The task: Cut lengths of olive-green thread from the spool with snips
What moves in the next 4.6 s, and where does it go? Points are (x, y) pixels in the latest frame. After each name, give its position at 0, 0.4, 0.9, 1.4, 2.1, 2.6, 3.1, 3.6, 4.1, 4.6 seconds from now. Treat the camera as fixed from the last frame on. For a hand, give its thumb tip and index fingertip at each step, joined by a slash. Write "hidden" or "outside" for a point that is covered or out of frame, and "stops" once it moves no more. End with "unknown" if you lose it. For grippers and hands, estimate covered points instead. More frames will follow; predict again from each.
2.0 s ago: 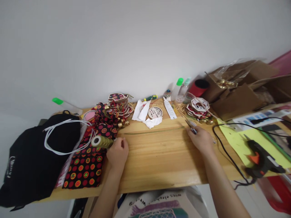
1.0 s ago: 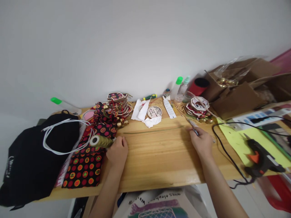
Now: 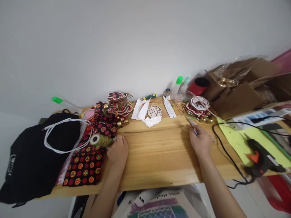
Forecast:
blue-handled thread snips: (194, 130) (198, 128) (150, 138) (137, 143) (148, 141) (176, 133) (178, 131) (178, 131) (178, 130) (179, 134)
right hand: (192, 130)/(190, 126) (192, 128)/(193, 125) (153, 140)/(151, 148) (138, 147)/(137, 142) (148, 146)/(149, 141) (175, 139)/(178, 136) (177, 136)/(180, 133) (177, 136)/(180, 135) (176, 136)/(179, 136) (178, 139)/(180, 137)

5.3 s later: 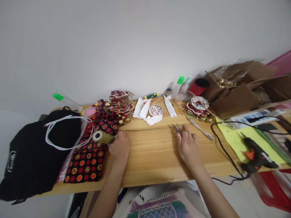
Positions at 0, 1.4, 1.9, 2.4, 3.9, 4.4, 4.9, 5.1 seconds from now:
blue-handled thread snips: (178, 130) (142, 145) (140, 147) (140, 147) (132, 142) stops
left hand: (123, 134)/(121, 138) (124, 134)/(121, 136) (125, 134)/(122, 135) (122, 137)/(121, 133) (125, 137)/(117, 128) stops
right hand: (178, 134)/(179, 133) (140, 137)/(136, 147) (138, 139)/(134, 148) (139, 138)/(135, 148) (128, 131)/(128, 141) stops

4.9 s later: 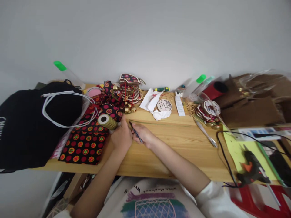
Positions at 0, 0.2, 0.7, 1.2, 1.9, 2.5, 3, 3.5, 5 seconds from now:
blue-handled thread snips: (136, 133) (136, 133) (136, 133) (135, 133) (135, 133) (138, 133) (150, 124) (151, 124) (209, 140)
length of olive-green thread: (161, 124) (161, 124) (161, 124) (160, 124) (161, 124) (161, 124) (138, 129) (139, 129) (164, 130)
left hand: (127, 125)/(122, 116) (127, 125)/(122, 116) (127, 126)/(123, 116) (128, 126)/(123, 117) (128, 126)/(123, 117) (125, 125)/(124, 117) (135, 131)/(136, 131) (136, 131)/(137, 131) (127, 125)/(128, 122)
right hand: (133, 123)/(133, 131) (133, 123)/(133, 131) (133, 123)/(133, 131) (133, 123)/(133, 131) (133, 124)/(133, 132) (135, 123)/(134, 135) (142, 124)/(143, 127) (141, 127)/(143, 129) (201, 140)/(202, 143)

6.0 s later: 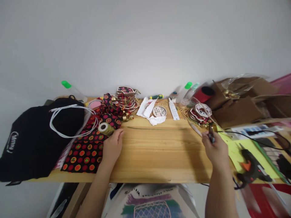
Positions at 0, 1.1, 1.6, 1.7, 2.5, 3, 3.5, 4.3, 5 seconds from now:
blue-handled thread snips: (211, 135) (206, 132) (195, 130) stops
right hand: (203, 134)/(204, 136) (197, 130)/(198, 133) (190, 131)/(190, 133) stops

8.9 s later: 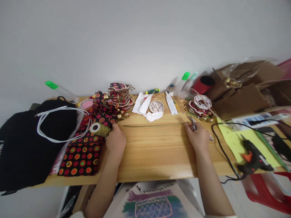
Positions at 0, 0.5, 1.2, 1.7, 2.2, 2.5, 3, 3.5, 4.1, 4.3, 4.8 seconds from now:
blue-handled thread snips: (193, 125) (193, 125) (194, 125) (202, 125) (157, 129) (137, 140) (134, 145) (134, 144) (129, 139) (128, 138) (125, 138)
right hand: (186, 124)/(188, 127) (186, 125)/(189, 127) (187, 125)/(189, 127) (195, 121)/(193, 125) (155, 128)/(151, 137) (134, 127)/(135, 140) (125, 140)/(129, 143) (130, 131)/(127, 143) (125, 128)/(124, 139) (124, 127)/(123, 139) (122, 129)/(124, 144)

